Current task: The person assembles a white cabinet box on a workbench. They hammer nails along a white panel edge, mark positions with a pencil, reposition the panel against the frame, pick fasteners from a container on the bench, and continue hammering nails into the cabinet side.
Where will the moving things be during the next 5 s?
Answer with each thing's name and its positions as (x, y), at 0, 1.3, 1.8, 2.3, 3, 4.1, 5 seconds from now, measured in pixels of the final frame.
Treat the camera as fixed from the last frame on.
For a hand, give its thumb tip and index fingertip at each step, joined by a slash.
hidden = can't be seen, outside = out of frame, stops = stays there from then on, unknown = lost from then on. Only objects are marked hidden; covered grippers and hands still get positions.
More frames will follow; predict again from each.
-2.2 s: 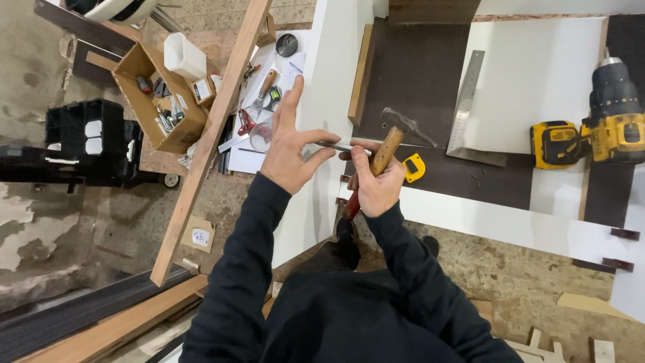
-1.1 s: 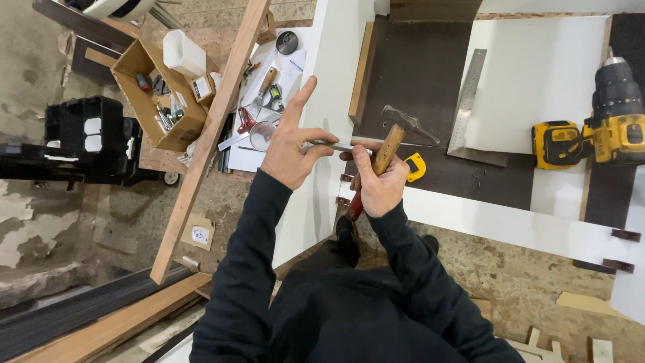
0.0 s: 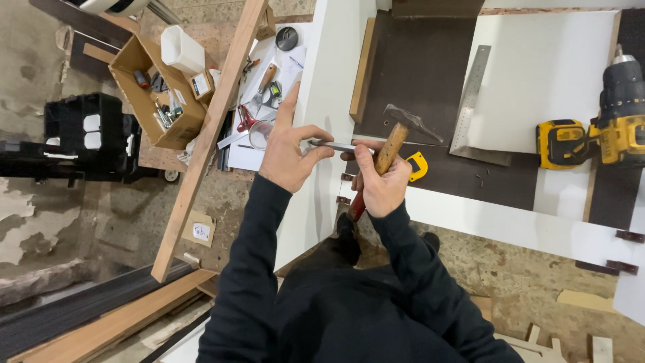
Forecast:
wooden-handled hammer with red grip: (386, 157) (385, 160) (396, 163) (389, 165) (392, 161) (380, 244) (375, 209)
steel nail punch: (340, 146) (339, 148) (341, 149) (342, 149) (356, 151) (338, 140) (337, 143)
left hand: (332, 155)/(328, 141) (329, 156)/(328, 143) (328, 156)/(329, 142) (328, 155)/(329, 141) (340, 152)/(348, 142) (333, 138)/(342, 138) (333, 140)/(335, 143)
right hand: (361, 147)/(356, 147) (360, 149)/(354, 149) (385, 153)/(367, 149) (358, 157)/(359, 150) (364, 153)/(362, 149) (380, 241)/(368, 224) (375, 203)/(363, 186)

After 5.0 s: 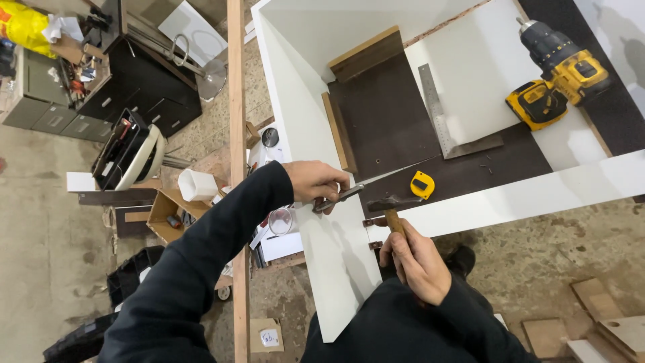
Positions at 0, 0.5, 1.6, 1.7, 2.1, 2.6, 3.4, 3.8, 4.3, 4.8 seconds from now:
wooden-handled hammer with red grip: (399, 237) (401, 234) (402, 229) (402, 226) (405, 222) (435, 208) (440, 210) (436, 211) (421, 220) (416, 222)
right hand: (395, 232)/(380, 222) (396, 229)/(382, 231) (400, 222)/(381, 218) (401, 220)/(382, 220) (404, 216)/(382, 218) (425, 203)/(404, 209) (442, 200)/(423, 205) (437, 200)/(417, 206) (421, 210)/(403, 217) (415, 213)/(398, 221)

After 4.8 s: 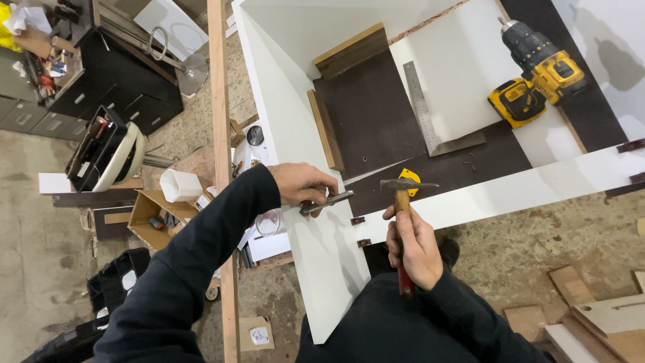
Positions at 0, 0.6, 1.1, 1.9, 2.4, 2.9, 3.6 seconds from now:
wooden-handled hammer with red grip: (403, 221) (394, 225) (393, 225) (423, 205) (398, 217) (438, 212) (403, 220)
right hand: (402, 212)/(385, 220) (391, 219)/(376, 225) (390, 218)/(376, 225) (414, 201)/(398, 210) (395, 210)/(382, 220) (434, 206)/(410, 214) (404, 213)/(389, 220)

